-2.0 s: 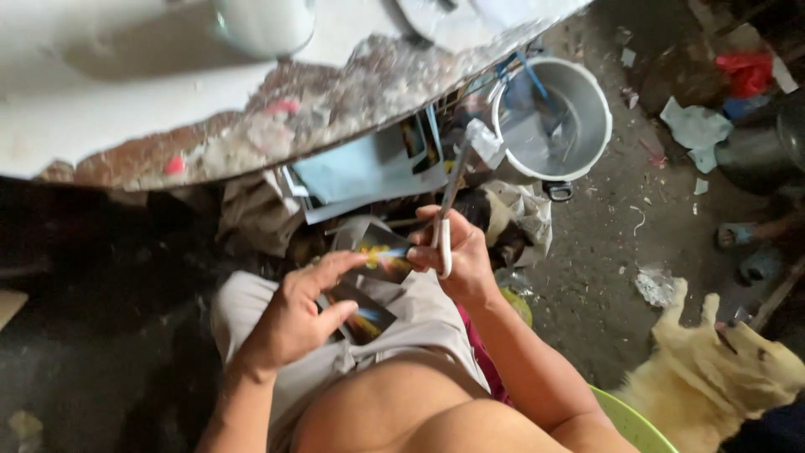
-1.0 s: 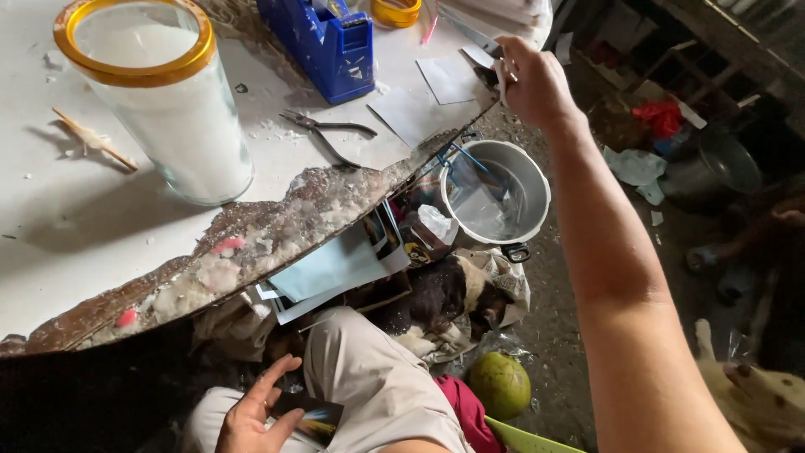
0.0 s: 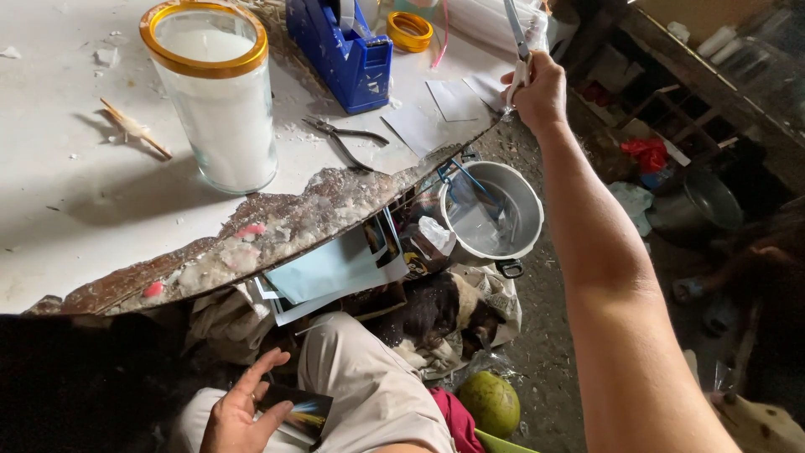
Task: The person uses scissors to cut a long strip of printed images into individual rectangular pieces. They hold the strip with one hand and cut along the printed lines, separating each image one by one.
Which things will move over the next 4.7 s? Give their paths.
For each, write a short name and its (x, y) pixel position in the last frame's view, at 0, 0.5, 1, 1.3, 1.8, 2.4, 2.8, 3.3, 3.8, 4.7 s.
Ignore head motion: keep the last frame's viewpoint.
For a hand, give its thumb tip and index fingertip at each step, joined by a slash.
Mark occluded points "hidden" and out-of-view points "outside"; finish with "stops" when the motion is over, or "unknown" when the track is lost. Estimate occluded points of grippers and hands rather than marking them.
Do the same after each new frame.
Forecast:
white-handled scissors: (522, 57) (545, 81) (336, 326) (361, 307) (383, 304) (369, 390) (360, 390) (357, 387) (359, 387) (365, 392)
printed religious picture strip: (298, 411) (298, 403) (298, 391) (300, 374) (287, 346) (268, 329) (285, 328) (286, 333) (276, 344) (283, 366)
left hand: (286, 404)/(276, 346) (281, 393)/(265, 350) (294, 385)/(274, 336) (284, 400)/(292, 371) (282, 360)/(274, 364) (257, 341)/(255, 350) (271, 344)/(265, 353) (277, 346)/(269, 350) (272, 347)/(262, 328) (281, 359)/(287, 317)
right hand: (508, 95)/(513, 71) (507, 103)/(531, 69) (322, 373)/(321, 330) (338, 354)/(339, 304) (361, 345)/(368, 299) (372, 440)/(365, 412) (365, 440)/(350, 394) (366, 438)/(350, 392) (368, 441)/(352, 395) (382, 443)/(359, 395)

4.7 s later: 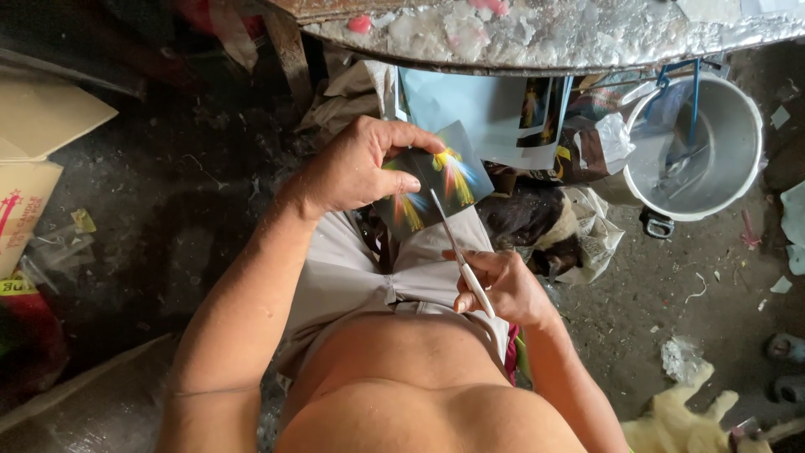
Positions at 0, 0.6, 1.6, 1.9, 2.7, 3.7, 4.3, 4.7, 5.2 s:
white-handled scissors: (460, 259) (457, 254) (488, 246) (508, 201) (434, 191) (419, 222) (418, 217) stops
printed religious picture strip: (415, 195) (420, 216) (401, 212) (355, 219) (383, 153) (358, 133) (371, 141) stops
small printed picture card: hidden hidden (437, 158) (376, 170) (346, 98) (339, 79) (353, 86) stops
left hand: (416, 187)/(443, 147) (430, 205)/(456, 169) (400, 201)/(416, 149) (351, 206)/(353, 158) (377, 165)/(316, 118) (371, 147)/(305, 101) (383, 156)/(320, 107) stops
right hand: (458, 310)/(451, 258) (452, 306)/(446, 256) (469, 289)/(472, 243) (500, 226)/(507, 190) (414, 241)/(418, 200) (406, 267)/(404, 223) (405, 266)/(404, 214) stops

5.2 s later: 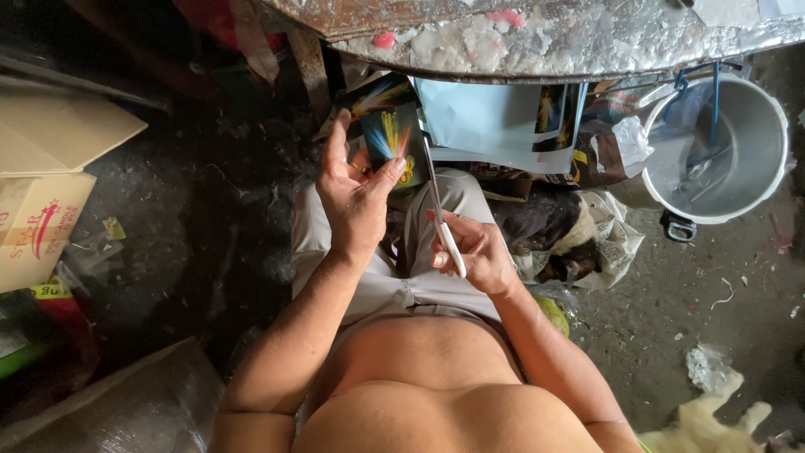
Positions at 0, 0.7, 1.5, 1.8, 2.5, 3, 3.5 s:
white-handled scissors: (440, 216) (439, 218) (442, 214) (458, 199) (530, 119) (515, 122) (537, 115)
printed religious picture strip: (394, 147) (394, 140) (391, 142) (403, 147) (351, 175) (362, 177) (415, 186)
small printed picture card: (377, 97) (377, 93) (376, 96) (381, 101) (339, 133) (348, 124) (398, 129)
left hand: (405, 163)/(348, 120) (408, 156)/(350, 113) (407, 156)/(356, 116) (406, 159)/(350, 115) (359, 189)/(303, 149) (366, 195)/(312, 148) (410, 209)/(369, 150)
right hand: (429, 263)/(429, 219) (429, 265)/(428, 218) (434, 257)/(434, 218) (441, 241)/(441, 217) (522, 124)/(537, 120) (501, 138)/(509, 130) (433, 194)/(424, 185)

